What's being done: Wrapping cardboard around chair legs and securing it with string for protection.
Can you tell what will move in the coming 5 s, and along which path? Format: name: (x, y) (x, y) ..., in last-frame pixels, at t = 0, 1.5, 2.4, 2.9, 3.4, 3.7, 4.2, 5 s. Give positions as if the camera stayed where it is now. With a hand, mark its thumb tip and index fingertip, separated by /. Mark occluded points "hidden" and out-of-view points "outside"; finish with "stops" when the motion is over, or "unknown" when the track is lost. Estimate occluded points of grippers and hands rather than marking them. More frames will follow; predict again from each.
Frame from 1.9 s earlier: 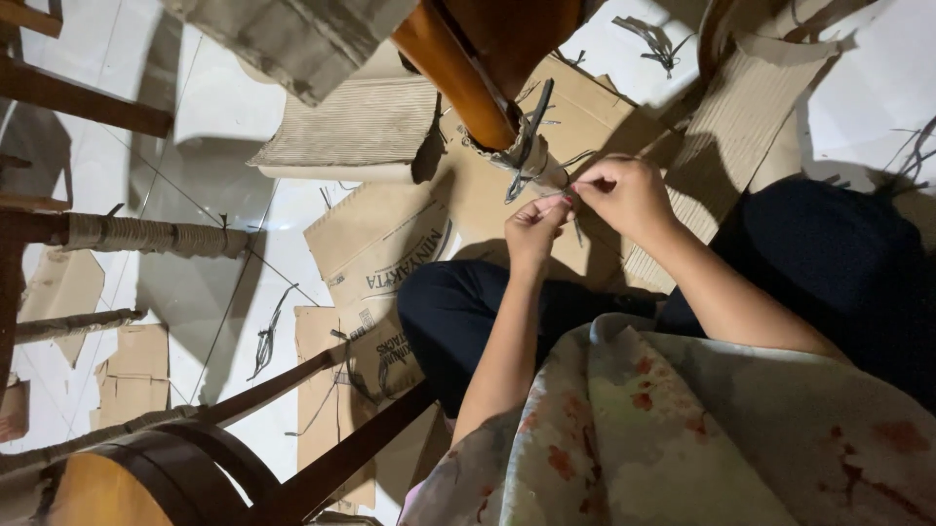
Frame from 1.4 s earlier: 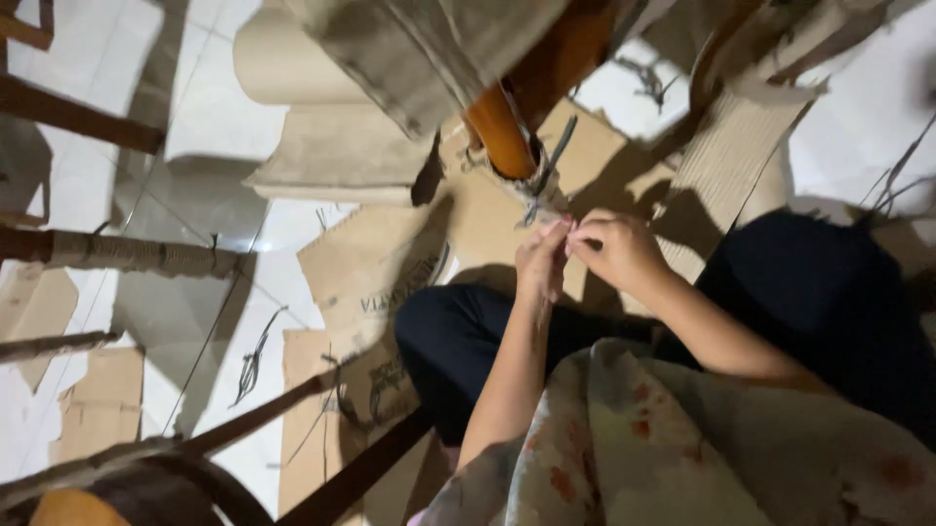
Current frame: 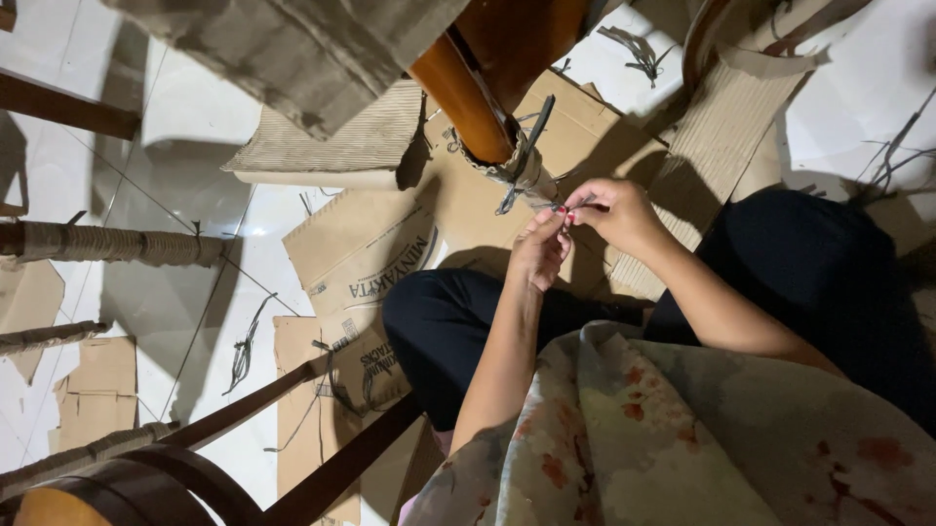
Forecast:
left hand: (565, 210)/(557, 210) (562, 218)/(551, 213) (564, 219)/(554, 212) (556, 218)/(549, 214) (553, 220)/(552, 214) stops

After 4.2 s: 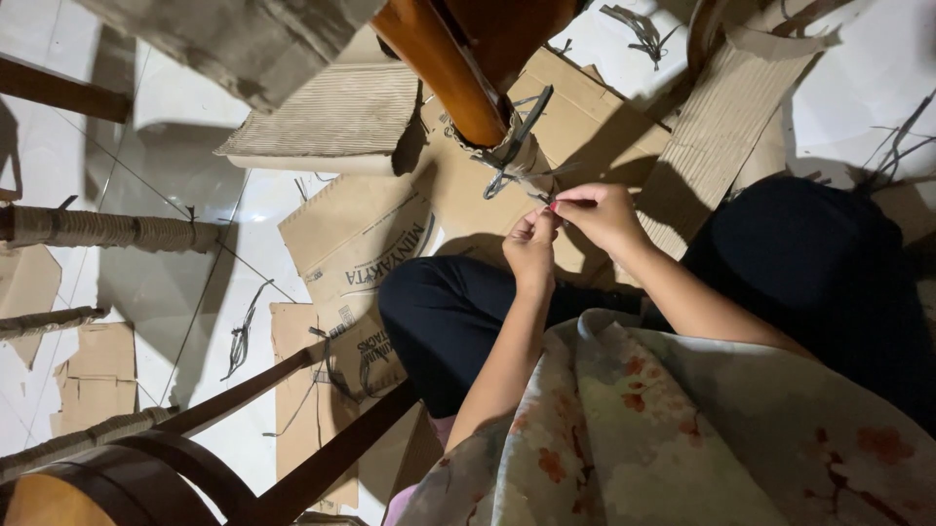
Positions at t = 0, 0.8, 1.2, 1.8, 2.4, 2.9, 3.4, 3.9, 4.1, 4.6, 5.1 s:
long corrugated cardboard strip: (715, 140) (715, 140) (715, 140) (715, 140) (715, 140) (715, 140) (715, 140) (715, 140) (715, 140) (684, 141) (661, 166)
left hand: (551, 209)/(551, 206) (547, 210)/(547, 208) (546, 208)/(544, 201) (551, 205)/(555, 206) (529, 203)/(542, 209) (517, 209)/(525, 211) (550, 224)/(552, 227) (571, 233)/(570, 230) (576, 243)/(577, 238) (565, 245)/(567, 240) (536, 244)/(512, 221)
right hand: (557, 205)/(555, 195) (554, 202)/(553, 195) (554, 203)/(555, 199) (558, 206)/(558, 202) (563, 198)/(564, 195) (565, 192)/(566, 185) (582, 237)/(578, 236) (620, 252)/(620, 249) (642, 248)/(659, 237) (648, 222)/(679, 202) (594, 267)/(604, 234)

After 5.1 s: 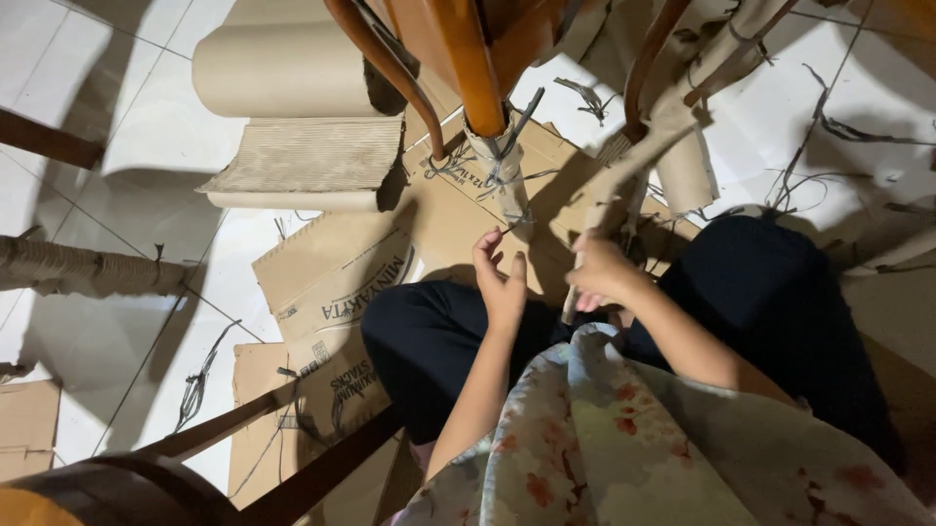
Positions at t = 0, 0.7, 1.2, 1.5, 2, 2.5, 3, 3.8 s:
long corrugated cardboard strip: (617, 197) (580, 193) stops
black-handled scissors: hidden (633, 213) (578, 230) (584, 246) (583, 259) stops
right hand: (570, 278)/(576, 251) (594, 272)/(601, 255) (560, 276)/(570, 251) (567, 287)/(576, 278) (594, 282)/(612, 254) (632, 264)/(644, 264) (606, 268)/(624, 274) (595, 262)/(624, 270)

